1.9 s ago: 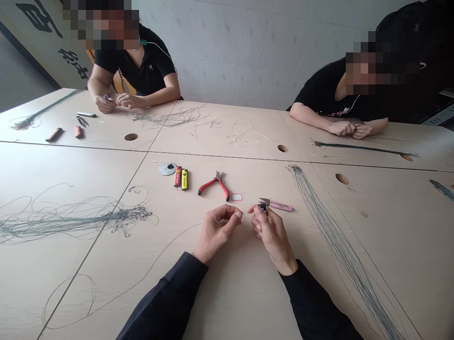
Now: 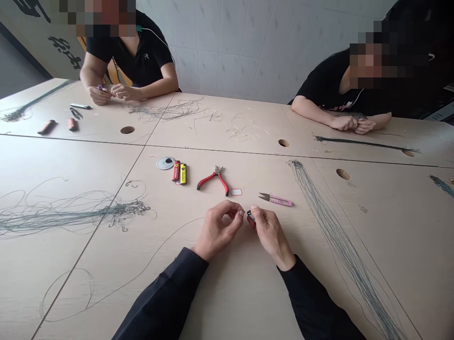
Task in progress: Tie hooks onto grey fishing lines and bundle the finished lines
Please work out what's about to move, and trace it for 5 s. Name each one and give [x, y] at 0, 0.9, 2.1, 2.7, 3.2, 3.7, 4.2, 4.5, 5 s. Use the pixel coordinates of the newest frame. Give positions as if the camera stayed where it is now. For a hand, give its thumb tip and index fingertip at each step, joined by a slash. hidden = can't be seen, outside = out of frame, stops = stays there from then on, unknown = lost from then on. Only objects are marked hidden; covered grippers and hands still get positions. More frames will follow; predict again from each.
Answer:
black and white lighter: [251, 217] [252, 218] [261, 210] [251, 219] [259, 214] stops
right hand: [251, 204]/[256, 227] [252, 205]/[256, 226] [265, 196]/[252, 210] [251, 205]/[256, 228] [265, 198]/[262, 221] [263, 200]/[258, 221] [246, 211]/[247, 216] [248, 210]/[246, 214] [246, 211]/[241, 215]

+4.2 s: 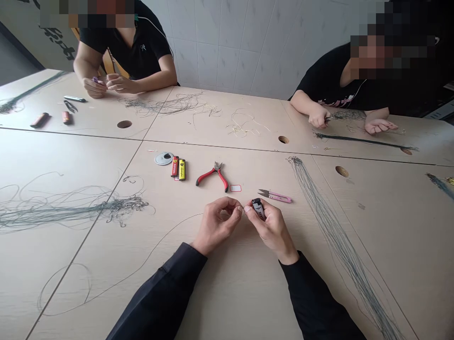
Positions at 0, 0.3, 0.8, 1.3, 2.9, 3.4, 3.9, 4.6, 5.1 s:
black and white lighter: [259, 209] [260, 207] [260, 209] [260, 209] hidden hidden [221, 248] [127, 226] hidden
grey fishing line with hook: [144, 263] [144, 263] [144, 261] [149, 257] [324, 225] hidden hidden hidden hidden
left hand: [241, 207]/[241, 212] [242, 207]/[240, 213] [239, 205]/[237, 212] [236, 201]/[235, 208] [292, 151]/[292, 149] [217, 167]/[218, 177] [69, 189]/[79, 181] stops
right hand: [246, 207]/[246, 212] [248, 206]/[245, 210] [245, 207]/[241, 211] [240, 209]/[238, 218] unknown

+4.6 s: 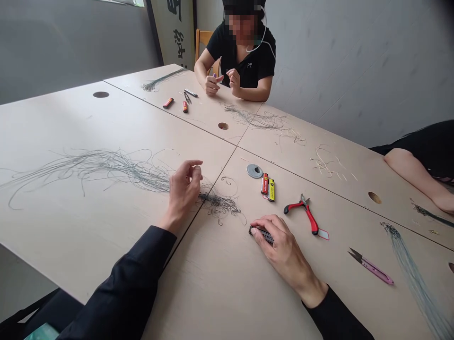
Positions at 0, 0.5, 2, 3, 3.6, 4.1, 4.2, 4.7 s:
left hand: [199, 167]/[205, 164] [200, 167]/[205, 164] [185, 164]/[191, 159] stops
right hand: [256, 228]/[251, 225] [245, 212]/[236, 212] [242, 203]/[241, 209] [248, 204]/[246, 207] [244, 201]/[243, 204] [244, 201]/[239, 199] [243, 200]/[239, 198] [243, 195]/[237, 191]

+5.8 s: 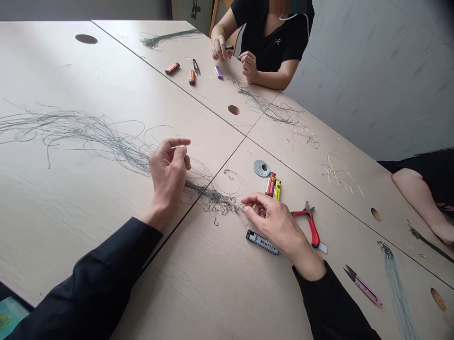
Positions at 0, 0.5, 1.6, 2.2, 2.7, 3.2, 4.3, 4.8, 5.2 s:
grey fishing line with hook: hidden [240, 200] [248, 203] [282, 215] [318, 254] outside outside outside outside
left hand: [184, 149]/[193, 144] [184, 148]/[193, 144] [184, 149]/[194, 145] [184, 149]/[193, 145] [183, 148]/[191, 143] [249, 203]/[258, 183] [342, 281]/[334, 283] [339, 281]/[329, 281] [349, 291]/[327, 286]
right hand: [247, 208]/[243, 206] [247, 201]/[242, 200] [286, 210]/[284, 209] [385, 253]/[383, 249] unknown

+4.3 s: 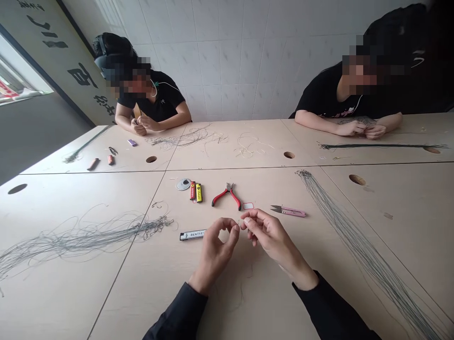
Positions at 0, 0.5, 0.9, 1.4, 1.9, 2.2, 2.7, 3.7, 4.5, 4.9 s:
black and white lighter: [193, 235] [193, 235] [193, 235] [193, 235] [253, 203] [276, 223] [268, 227] [275, 224] [269, 220] [267, 223]
grey fishing line with hook: [247, 274] [246, 275] [248, 276] [213, 263] [240, 233] [251, 220] [212, 250] [249, 220] [210, 251] [210, 254]
left hand: [237, 226]/[237, 231] [239, 227]/[237, 231] [245, 229]/[241, 235] [161, 217]/[159, 224] [220, 215]/[218, 219] [250, 219]/[247, 223] [252, 221]/[249, 225] [248, 215]/[246, 220] [250, 219]/[250, 223] [252, 220]/[250, 226]
right hand: [245, 219]/[240, 220] [243, 221]/[242, 229] [243, 222]/[242, 230] [217, 228]/[216, 230] [251, 213]/[249, 212] [258, 217]/[258, 220] [254, 220]/[252, 223] [257, 219]/[254, 228] [258, 220]/[254, 221] [255, 223]/[252, 228]

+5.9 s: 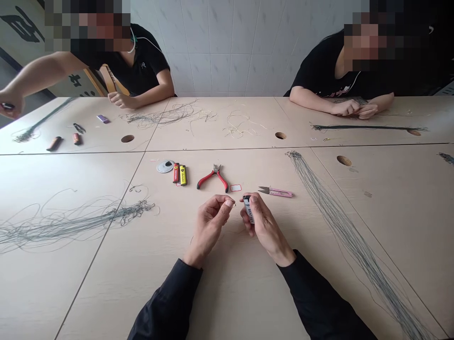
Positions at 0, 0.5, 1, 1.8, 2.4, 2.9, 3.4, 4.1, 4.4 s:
black and white lighter: [249, 210] [249, 214] [248, 215] [257, 208] [323, 174] [381, 144] [298, 141] [161, 203] [155, 209]
grey fishing line with hook: [191, 240] [193, 239] [194, 239] [194, 239] [281, 249] [284, 183] hidden hidden hidden
left hand: [233, 200]/[233, 206] [239, 205]/[240, 209] [240, 205]/[241, 210] [238, 203]/[239, 206] [238, 207]/[242, 207] [230, 203]/[235, 203] [228, 203]/[234, 203] [221, 203]/[229, 203] [218, 201]/[231, 202]
right hand: [252, 196]/[241, 206] [249, 198]/[253, 224] [249, 200]/[254, 225] [239, 206]/[239, 214] unknown

